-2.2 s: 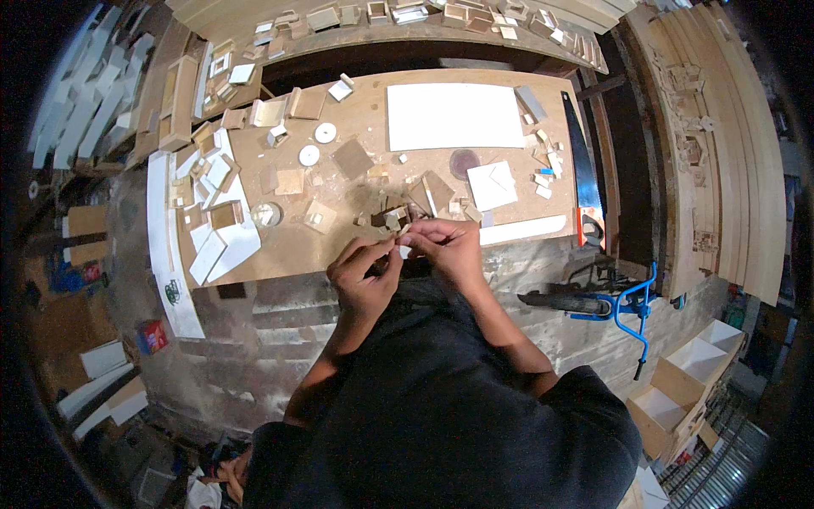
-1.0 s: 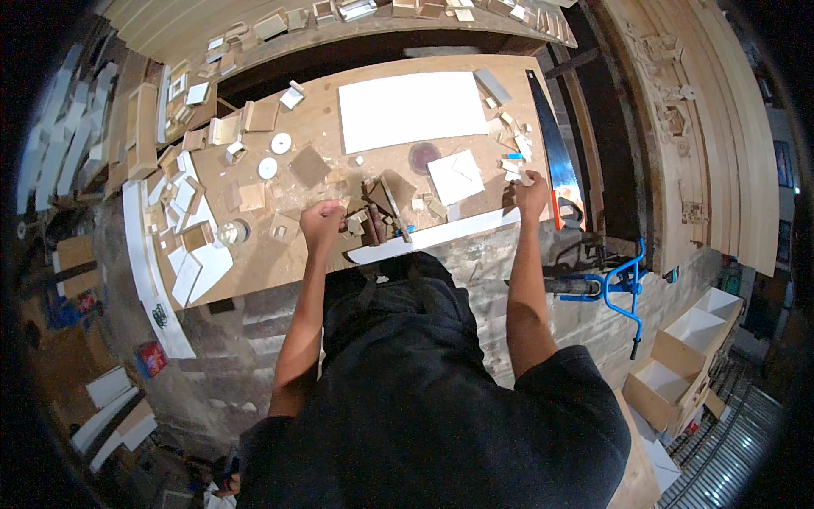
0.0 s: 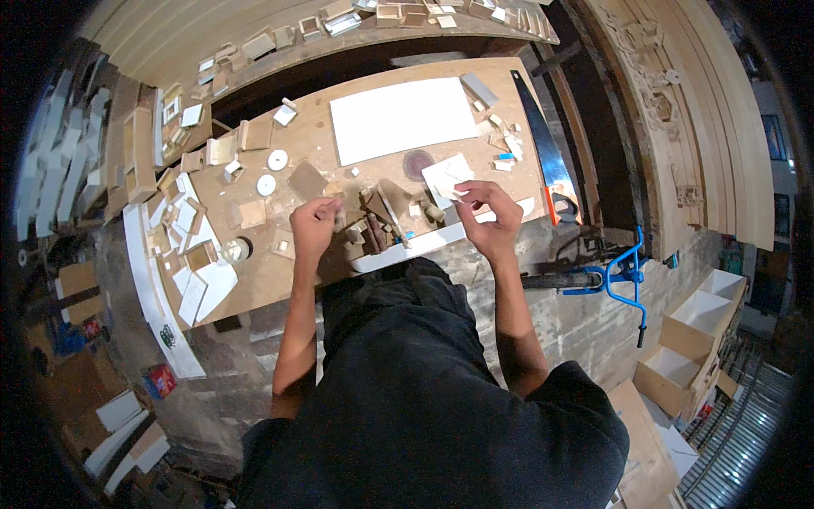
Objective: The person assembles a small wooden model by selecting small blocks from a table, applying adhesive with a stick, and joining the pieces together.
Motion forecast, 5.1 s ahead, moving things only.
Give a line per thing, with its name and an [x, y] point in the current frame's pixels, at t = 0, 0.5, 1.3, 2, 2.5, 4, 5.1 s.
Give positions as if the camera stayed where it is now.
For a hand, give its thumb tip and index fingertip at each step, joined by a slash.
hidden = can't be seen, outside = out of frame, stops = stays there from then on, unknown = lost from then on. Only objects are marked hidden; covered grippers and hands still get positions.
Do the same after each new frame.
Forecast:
flat white-faced wooden piece: [453, 195] [388, 228] [358, 273] [313, 278] [299, 281] [299, 245] [305, 272]
left hand: [338, 202]/[335, 205] [375, 223]/[377, 225] [352, 282]/[353, 279] [312, 285]/[316, 283] [293, 289]/[299, 285] [272, 299]/[278, 302] [279, 303]/[278, 293]
right hand: [463, 199]/[466, 195] [401, 213]/[398, 206] [370, 257]/[365, 257] [312, 295]/[308, 268] [301, 297]/[300, 271] [302, 259]/[303, 236] [305, 283]/[308, 264]

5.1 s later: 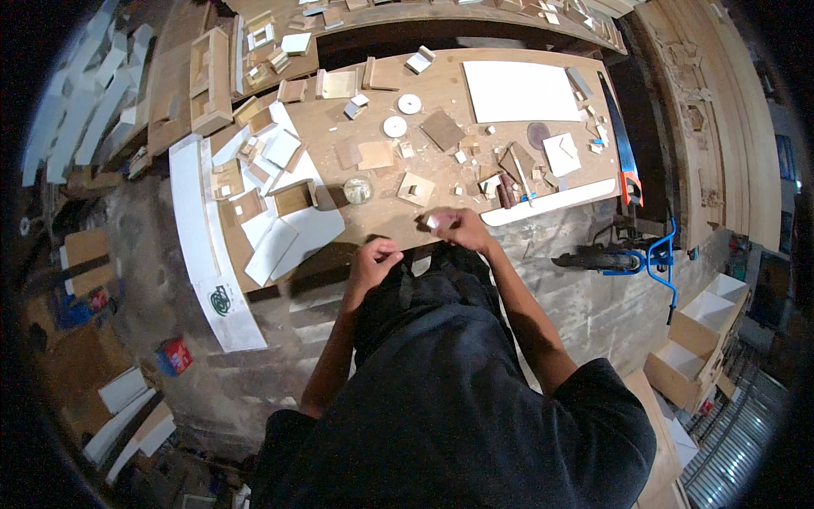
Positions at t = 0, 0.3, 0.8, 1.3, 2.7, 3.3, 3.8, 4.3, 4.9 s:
flat white-faced wooden piece: [434, 221] [433, 244] [424, 253] [416, 245] [426, 233] [426, 234] [431, 232] [432, 242] [435, 259]
small wooden block: hidden hidden [434, 249] [427, 245] [442, 235] [437, 235] [440, 232] [441, 243] [444, 258]
left hand: [399, 255]/[394, 245] [431, 249]/[430, 241] [423, 248]/[424, 245] [418, 248]/[425, 245] [416, 243]/[425, 223] [416, 242]/[426, 229] [425, 243]/[430, 234] [425, 260]/[427, 236] [432, 273]/[429, 251]
right hand: [435, 233]/[434, 214] [435, 248]/[428, 249] [434, 243]/[433, 244] [428, 243]/[424, 239] [450, 242]/[447, 229] [447, 242]/[446, 230] [449, 239]/[450, 227] [447, 253]/[456, 239] [449, 264]/[454, 248]

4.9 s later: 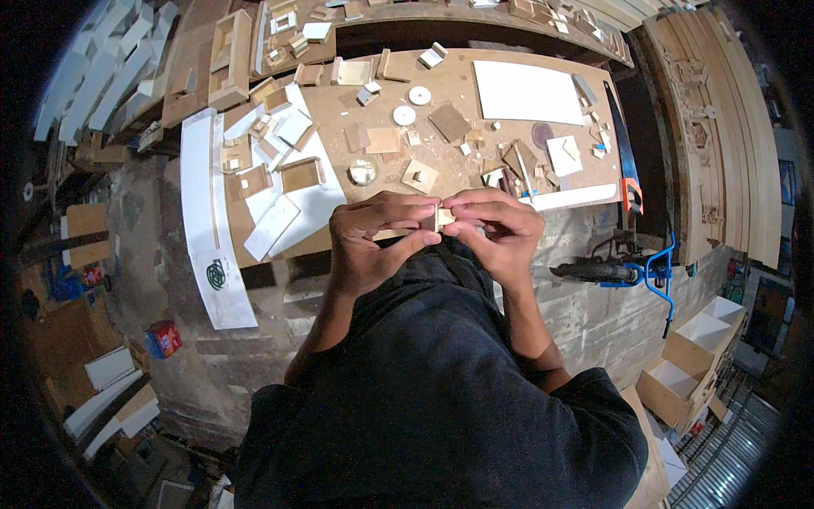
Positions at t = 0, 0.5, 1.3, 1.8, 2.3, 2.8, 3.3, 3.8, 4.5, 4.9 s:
flat white-faced wooden piece: [436, 218] [448, 230] [461, 224] [477, 235] [431, 234] [419, 239] [412, 243] [401, 239] [448, 183] [459, 170]
small wooden block: [445, 218] [460, 231] [469, 228] hidden hidden hidden hidden hidden [530, 175] [506, 180]
thin glue applicator stick: hidden hidden hidden hidden hidden hidden hidden [520, 175] [484, 176] [466, 182]
left hand: [432, 234]/[431, 208] [442, 246]/[442, 219] [463, 231]/[464, 225] [477, 233]/[474, 229] [431, 232]/[431, 230] [418, 237]/[416, 234] [409, 241]/[409, 238] [400, 237]/[398, 235] [440, 187]/[439, 182] [451, 182]/[450, 176]
right hand: [449, 224]/[455, 208] [463, 239]/[470, 221] [472, 232]/[472, 224] [489, 228]/[487, 225] [482, 225]/[478, 223] [515, 186]/[520, 184] [517, 187]/[514, 184] [526, 169]/[518, 173] [496, 181]/[495, 173] [478, 186]/[477, 178]

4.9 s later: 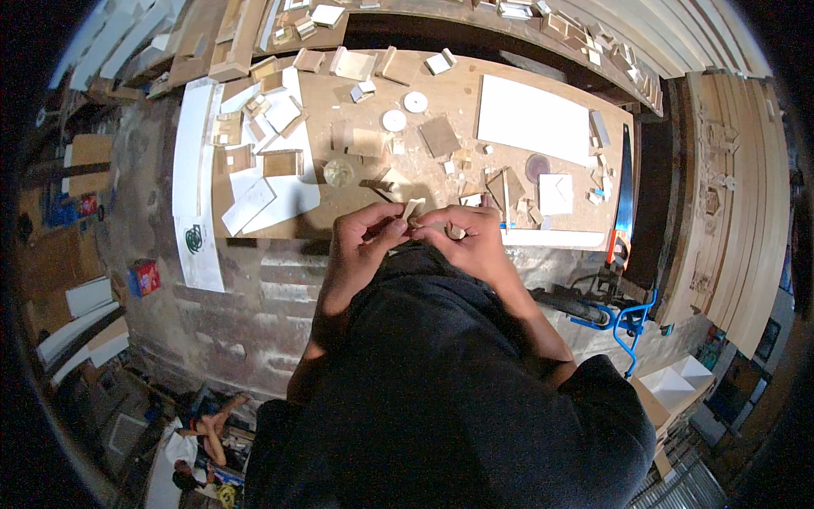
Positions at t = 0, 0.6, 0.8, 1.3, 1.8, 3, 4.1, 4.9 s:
flat white-faced wooden piece: [412, 209] [422, 208] [421, 207] [415, 210] [418, 214] [430, 216] [449, 212] [446, 214]
small wooden block: [455, 232] [471, 232] [473, 230] [470, 236] [472, 238] [474, 216] [462, 209] [458, 211]
left hand: [399, 220]/[403, 211] [403, 221]/[406, 211] [407, 222]/[409, 214] [403, 225]/[405, 217] [405, 231]/[407, 222] [427, 235]/[423, 221] [443, 232]/[437, 215] [438, 234]/[434, 217]
right hand: [424, 231]/[425, 223] [435, 227]/[432, 227] [435, 229]/[433, 223] [428, 236]/[427, 228] [432, 237]/[431, 226] [470, 223]/[468, 205] [460, 218]/[466, 204] [463, 216]/[464, 206]

